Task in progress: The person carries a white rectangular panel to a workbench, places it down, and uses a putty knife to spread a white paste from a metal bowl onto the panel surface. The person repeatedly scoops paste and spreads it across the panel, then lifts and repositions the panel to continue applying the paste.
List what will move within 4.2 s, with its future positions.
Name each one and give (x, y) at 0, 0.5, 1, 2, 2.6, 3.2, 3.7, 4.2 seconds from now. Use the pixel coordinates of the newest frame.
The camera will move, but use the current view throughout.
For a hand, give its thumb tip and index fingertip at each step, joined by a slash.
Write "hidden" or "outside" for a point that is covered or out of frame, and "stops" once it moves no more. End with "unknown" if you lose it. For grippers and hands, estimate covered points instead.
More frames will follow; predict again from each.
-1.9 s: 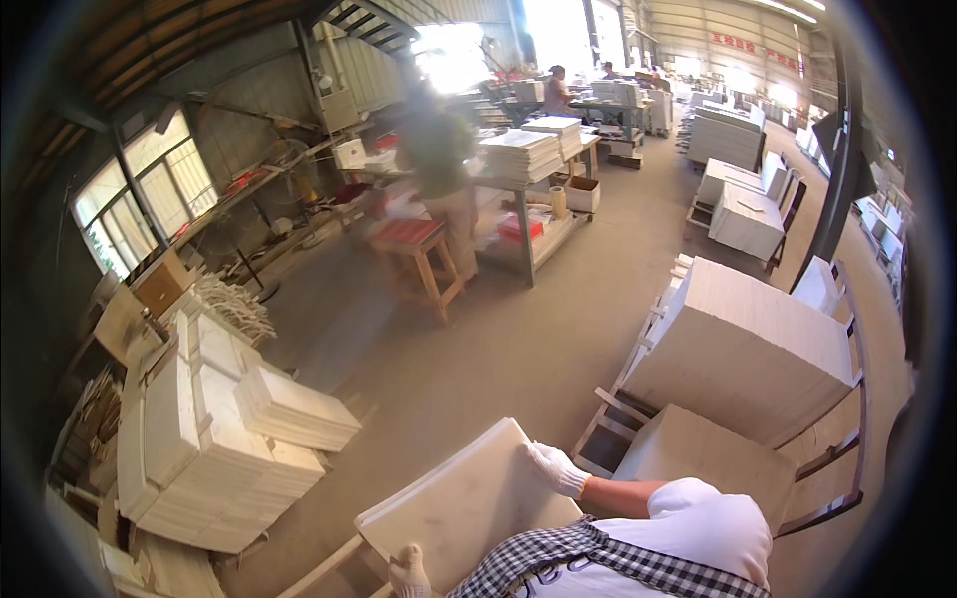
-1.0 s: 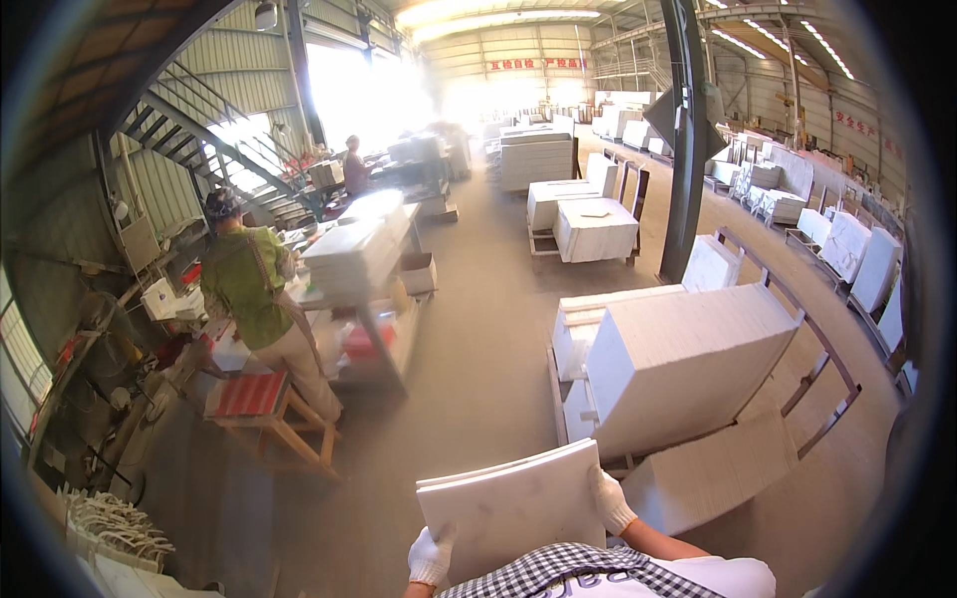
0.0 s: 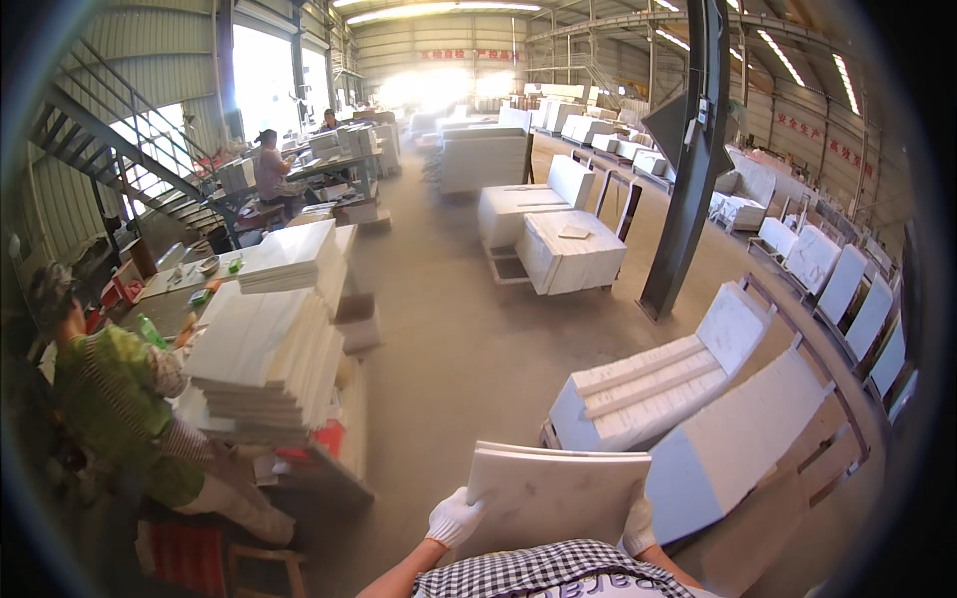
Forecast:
stack of white marble tiles: (553, 501) (519, 387) (508, 304) (438, 235) (394, 218) (345, 224) (317, 241) (307, 260)
left hand: (486, 497)/(476, 495) (461, 387)/(453, 395) (466, 297)/(460, 309) (411, 233)/(407, 246) (373, 220)/(368, 229) (344, 230)/(345, 244) (329, 247)/(331, 255) (335, 261)/(343, 264)
right hand: (625, 488)/(617, 484) (582, 368)/(572, 375) (564, 294)/(555, 307) (472, 220)/(470, 233) (420, 201)/(418, 211) (341, 206)/(341, 217) (294, 225)/(297, 237) (270, 256)/(277, 267)

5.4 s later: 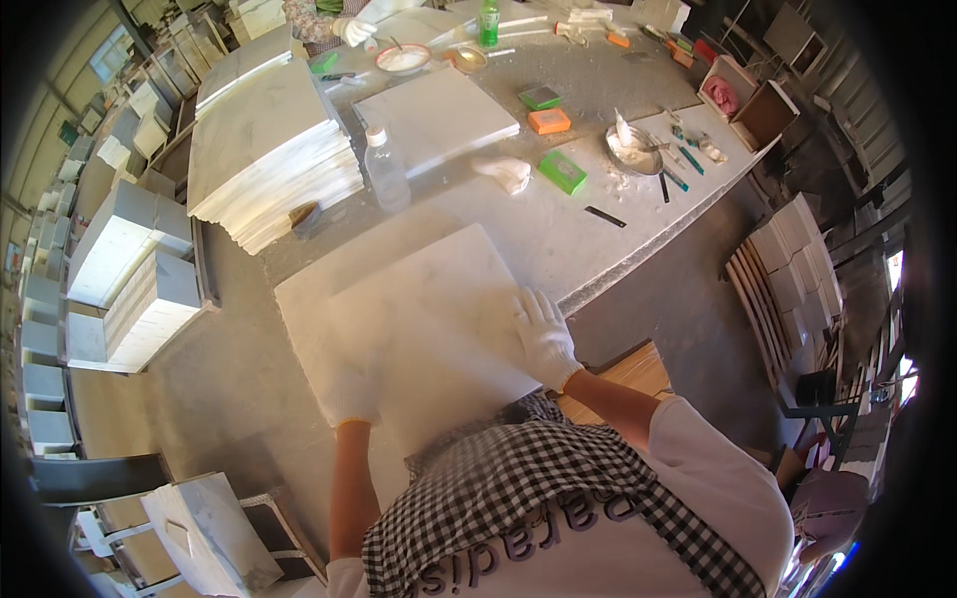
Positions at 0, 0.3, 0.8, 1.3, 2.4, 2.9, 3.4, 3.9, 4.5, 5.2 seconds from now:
stack of white marble tiles: (434, 332) (439, 328) (446, 336) (476, 300) (495, 270) (486, 269) stops
crumpled white rag: (504, 173) (504, 173) (504, 173) (504, 173) (504, 173) (504, 173) (489, 157) (505, 158) (504, 191) (519, 198)
left hand: (373, 350)/(353, 371) (387, 368)/(343, 348) (387, 371)/(344, 357) (429, 345)/(414, 381) (479, 348)/(464, 349) (581, 300)/(553, 264) (480, 324)/(431, 313) (469, 328)/(439, 317) (459, 332)/(439, 323) (461, 333)/(432, 325)
right hand: (513, 335)/(515, 301) (525, 331)/(536, 304) (543, 355)/(543, 367) (589, 318)/(582, 330) (622, 276)/(617, 275) (572, 237)/(569, 223) (487, 158)/(477, 147) (504, 173)/(490, 151) (504, 214)/(491, 191) (522, 216)/(504, 194)

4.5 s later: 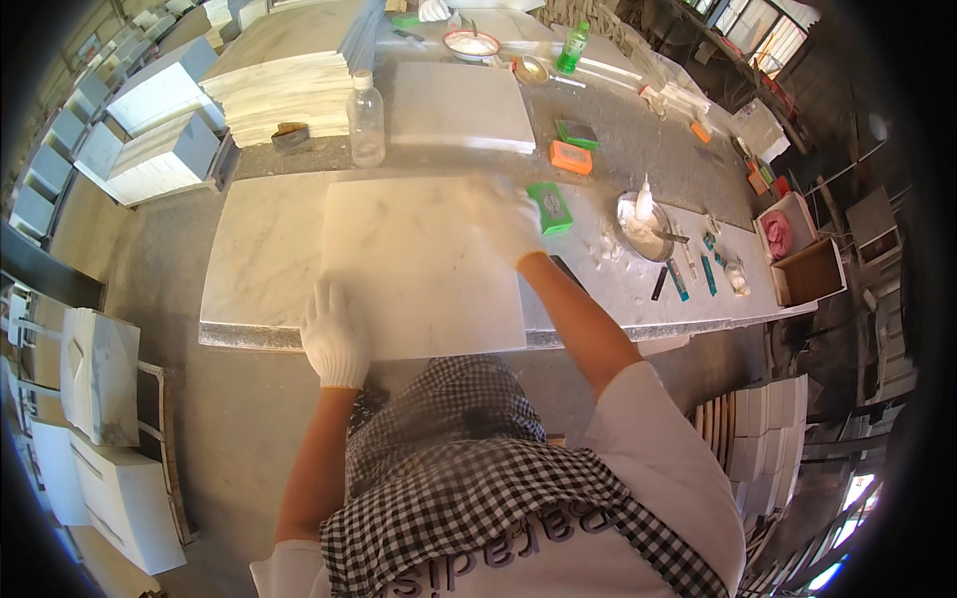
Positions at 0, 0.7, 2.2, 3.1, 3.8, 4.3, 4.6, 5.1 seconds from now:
crumpled white rag: (486, 202) (495, 216) (366, 247) (308, 333) (358, 297) (469, 244) stops
left hand: (352, 306)/(339, 287) (352, 307)/(332, 284) (319, 375)/(301, 366) (317, 379)/(299, 370) (310, 352)/(286, 333) (380, 295)/(358, 272) (381, 301)/(362, 280) (372, 297)/(353, 281)
right hand: (473, 224)/(474, 196) (487, 233)/(482, 204) (376, 275)/(365, 246) (338, 352)/(313, 325) (373, 331)/(358, 301) (490, 266)/(498, 239) (657, 282)/(666, 276) (664, 281)/(669, 281)

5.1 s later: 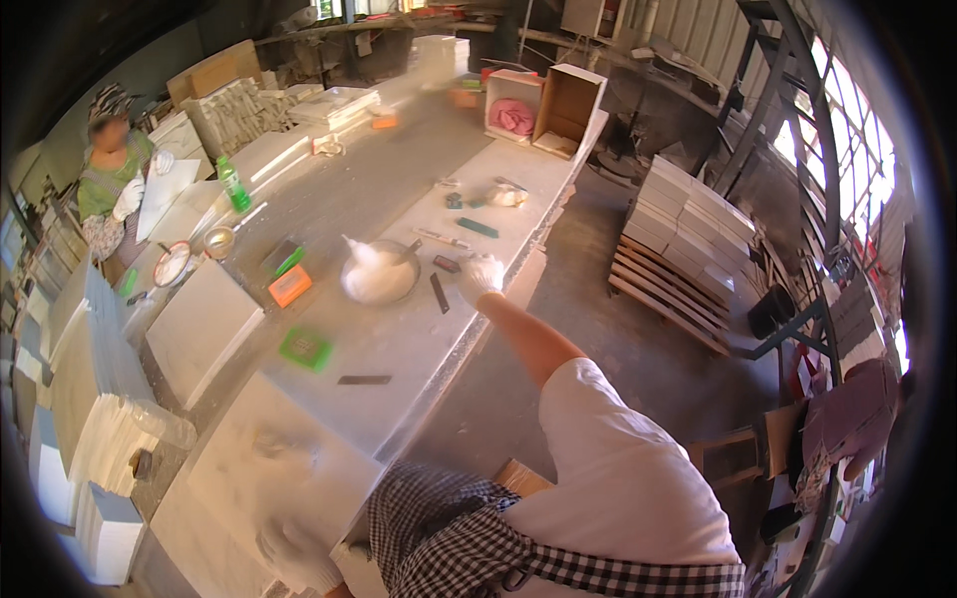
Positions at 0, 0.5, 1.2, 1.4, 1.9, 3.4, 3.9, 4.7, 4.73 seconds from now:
teal utility knife: (450, 266) (483, 281) (466, 298) (400, 382) (326, 550) hidden hidden (463, 557) (457, 565)
left hand: (285, 523)/(266, 524) (284, 525)/(266, 526) (284, 521)/(263, 518) (286, 514)/(274, 512) (278, 543)/(260, 541) outside outside (498, 559)/(467, 528) (494, 567)/(463, 535)
right hand: (454, 271)/(460, 265) (483, 278)/(488, 275) (468, 315)/(468, 300) (406, 399)/(373, 377) (349, 543)/(337, 537) (349, 476)/(346, 469) (351, 435)/(345, 427) (357, 409)/(351, 405) (358, 409)/(351, 405)

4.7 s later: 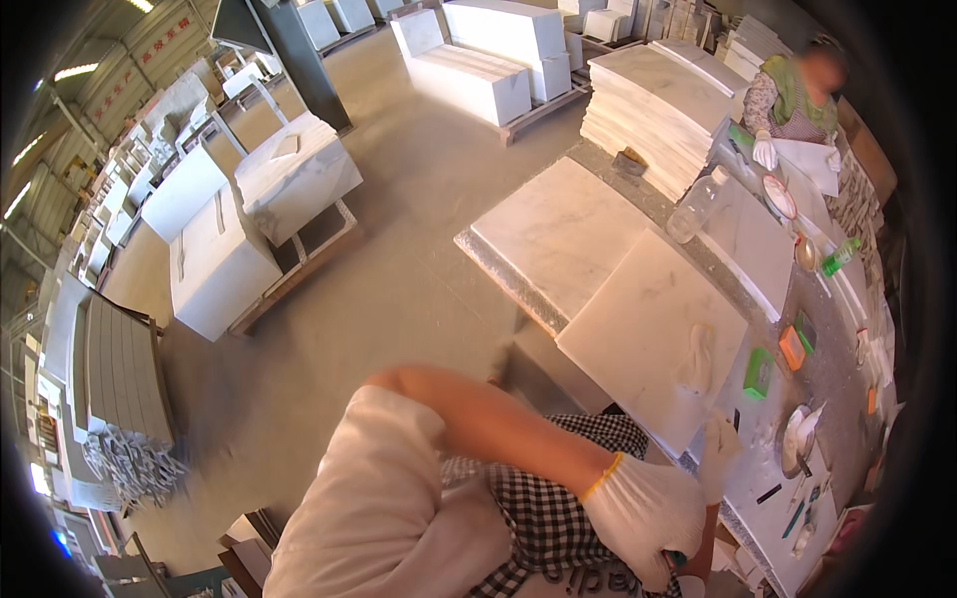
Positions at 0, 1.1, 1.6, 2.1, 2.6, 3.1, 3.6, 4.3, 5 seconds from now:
teal utility knife: (676, 559) hidden hidden (636, 528) (554, 534) (607, 569) (647, 591) (641, 580) (630, 563)
left hand: (655, 583)/(679, 555) (628, 585)/(637, 545) (626, 590)/(634, 551) (583, 578)/(584, 531) (569, 579)/(580, 523) (587, 591)/(613, 569) (605, 586)/(616, 563) (600, 571)/(602, 548) (596, 582)/(597, 560)
right hand: (713, 425)/(712, 416) (716, 422)/(714, 410) (715, 423)/(716, 410) (689, 449)/(685, 445) (605, 579)/(619, 542) (646, 495)/(647, 471) (681, 457)/(672, 432) (686, 435)/(681, 403) (690, 425)/(687, 401)

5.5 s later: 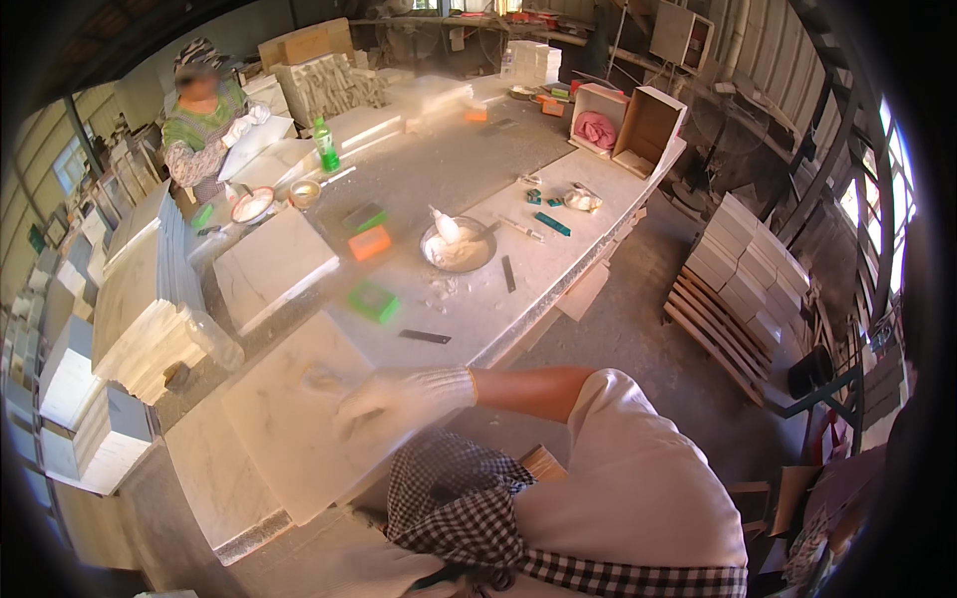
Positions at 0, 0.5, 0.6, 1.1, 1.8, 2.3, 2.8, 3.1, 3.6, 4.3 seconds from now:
crumpled white rag: (326, 381) (326, 381) (326, 381) (326, 381) (326, 381) (326, 381) (326, 381) (326, 387) (331, 307) (240, 461)
teal utility knife: (437, 577) (420, 585) (403, 596) (327, 494) (519, 299) (514, 240) stops
left hand: (448, 586)/(434, 570) (453, 594)/(434, 579) outside/(425, 584) (317, 511)/(314, 500) (393, 470)/(390, 468) (364, 587)/(356, 574) (364, 568)/(337, 555) (296, 509)/(286, 516) (304, 506)/(314, 521) (303, 508)/(306, 517)
right hand: (367, 443)/(344, 437) (359, 451)/(337, 448) (363, 445)/(341, 443) (372, 472)/(366, 473) (535, 312)/(541, 322) (524, 255)/(523, 246) (384, 375)/(375, 350) (335, 415)/(315, 385) (332, 320)/(323, 307) (255, 475)/(231, 457)

